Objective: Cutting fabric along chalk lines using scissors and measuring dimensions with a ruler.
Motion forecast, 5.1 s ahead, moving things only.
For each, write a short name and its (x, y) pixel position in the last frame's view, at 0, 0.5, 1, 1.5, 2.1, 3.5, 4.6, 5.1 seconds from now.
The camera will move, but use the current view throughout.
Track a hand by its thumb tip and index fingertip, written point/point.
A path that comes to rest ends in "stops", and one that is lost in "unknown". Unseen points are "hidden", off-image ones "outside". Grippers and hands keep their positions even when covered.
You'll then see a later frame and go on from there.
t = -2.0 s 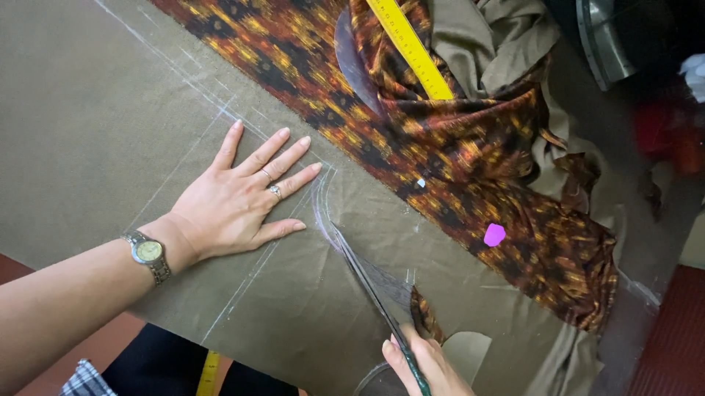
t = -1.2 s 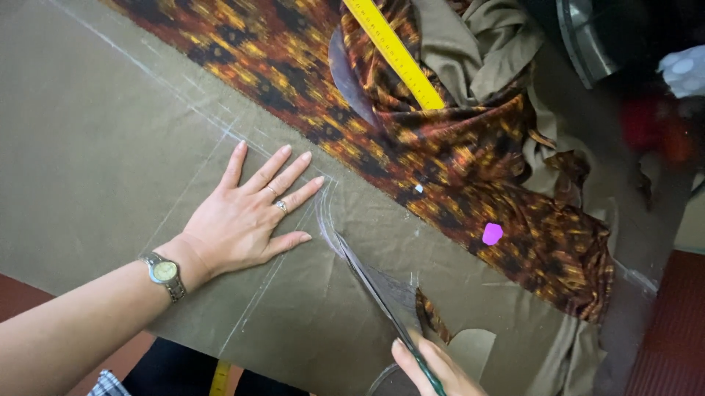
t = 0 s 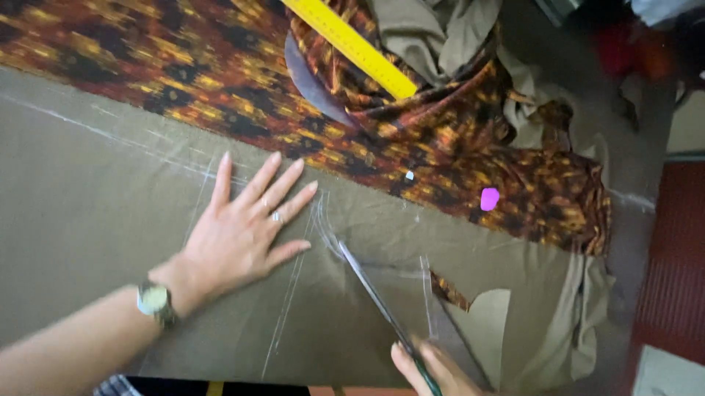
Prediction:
green-handled scissors: (392, 323) (373, 313) (366, 320) (348, 308) (338, 310) (336, 308) (420, 234) hidden
left hand: (312, 250)/(319, 184) (303, 231)/(323, 171) (305, 228)/(324, 166) (303, 228)/(321, 165) (299, 229)/(318, 167) (300, 233)/(318, 169) (317, 300)/(316, 254) (319, 304)/(328, 262)
right hand: (391, 341)/(400, 346) (368, 329)/(358, 348) (353, 327)/(354, 347) (338, 327)/(339, 350) (319, 360)/(338, 335) (305, 371)/(319, 338) (455, 233)/(433, 253) unknown

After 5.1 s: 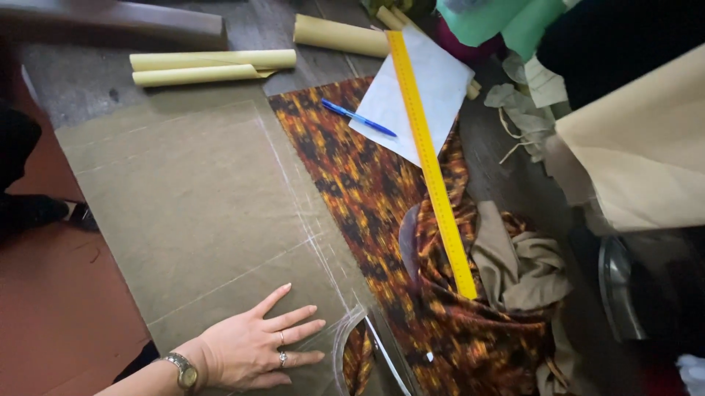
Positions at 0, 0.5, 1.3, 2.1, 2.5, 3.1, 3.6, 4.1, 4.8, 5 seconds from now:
green-handled scissors: hidden hidden (416, 391) (395, 360) (393, 362) (380, 335) (380, 329) (363, 299) (345, 272) (337, 256)
left hand: (291, 386)/(324, 358) (288, 385)/(322, 355) (290, 383)/(325, 351) (286, 384)/(320, 353) (285, 385)/(318, 353) (283, 382)/(317, 351) (286, 380)/(319, 350) (286, 376)/(320, 347) (242, 199)/(249, 148) (236, 194)/(247, 144)

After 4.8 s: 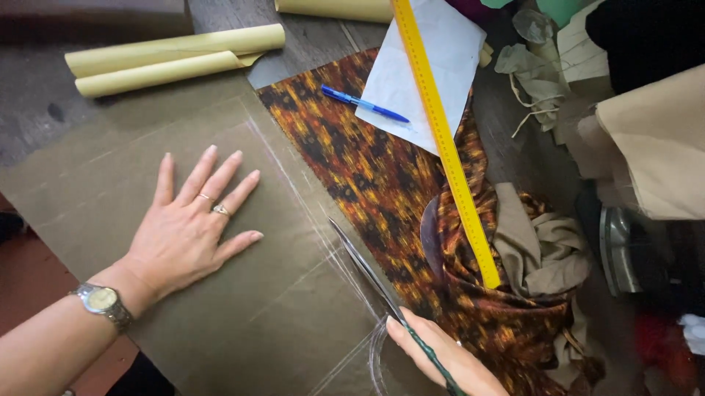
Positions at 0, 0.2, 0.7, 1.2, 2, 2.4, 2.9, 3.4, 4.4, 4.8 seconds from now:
green-handled scissors: (393, 309) (388, 300) (376, 289) (366, 285) (349, 254) (327, 222) (322, 217) (316, 203) (280, 161) (300, 187)
left hand: (261, 240)/(259, 176) (251, 233)/(254, 170) (251, 230)/(252, 168) (245, 220)/(245, 160) (236, 169)/(246, 123) (234, 171)/(244, 124) stops
right hand: (404, 341)/(384, 317) (398, 363)/(377, 316) (381, 332)/(371, 303) (359, 340)/(358, 296) (338, 286)/(342, 264) (319, 255)/(322, 236) (298, 255)/(318, 234) (298, 209)/(323, 240) (263, 195)/(277, 185) (281, 189)/(308, 214)

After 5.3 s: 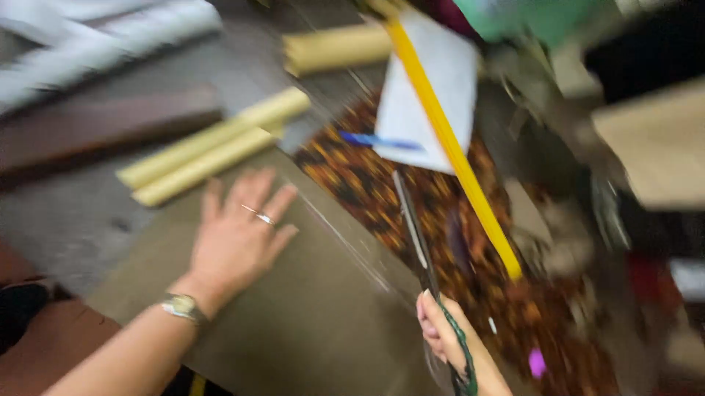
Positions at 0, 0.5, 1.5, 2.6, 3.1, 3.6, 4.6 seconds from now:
green-handled scissors: (427, 277) outside outside outside outside outside outside
thin olive fabric strip: (358, 225) (437, 303) (484, 337) (477, 254) hidden hidden hidden
left hand: (294, 231)/(290, 190) (420, 291)/(419, 282) (455, 313)/(459, 313) (441, 188)/(460, 190) unknown
right hand: (424, 295)/(423, 322) outside outside outside outside outside outside

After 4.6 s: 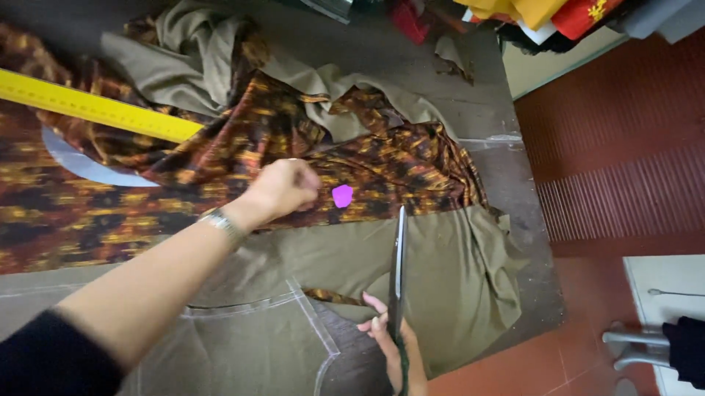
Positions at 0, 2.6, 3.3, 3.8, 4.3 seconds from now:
green-handled scissors: (397, 306) (385, 249) hidden hidden outside
orange and brown patterned fabric: (237, 165) (195, 177) (158, 164) stops
left hand: (309, 194)/(314, 191) outside outside outside outside
right hand: (376, 321)/(369, 331) (363, 257)/(365, 253) unknown

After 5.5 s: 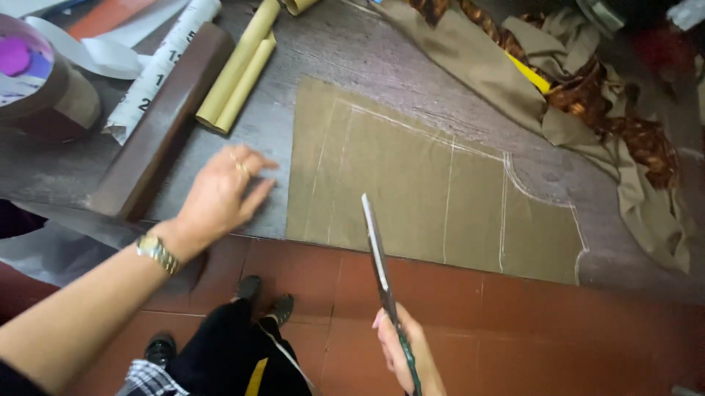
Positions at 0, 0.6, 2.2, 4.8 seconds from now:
green-handled scissors: (387, 297) (334, 346) (302, 311) hidden
left hand: (273, 179)/(274, 167) (280, 215)/(279, 214) (296, 226)/(297, 218) (290, 233)/(289, 218)
right hand: (381, 315)/(377, 332) (344, 371)/(317, 384) (301, 327)/(273, 345) unknown

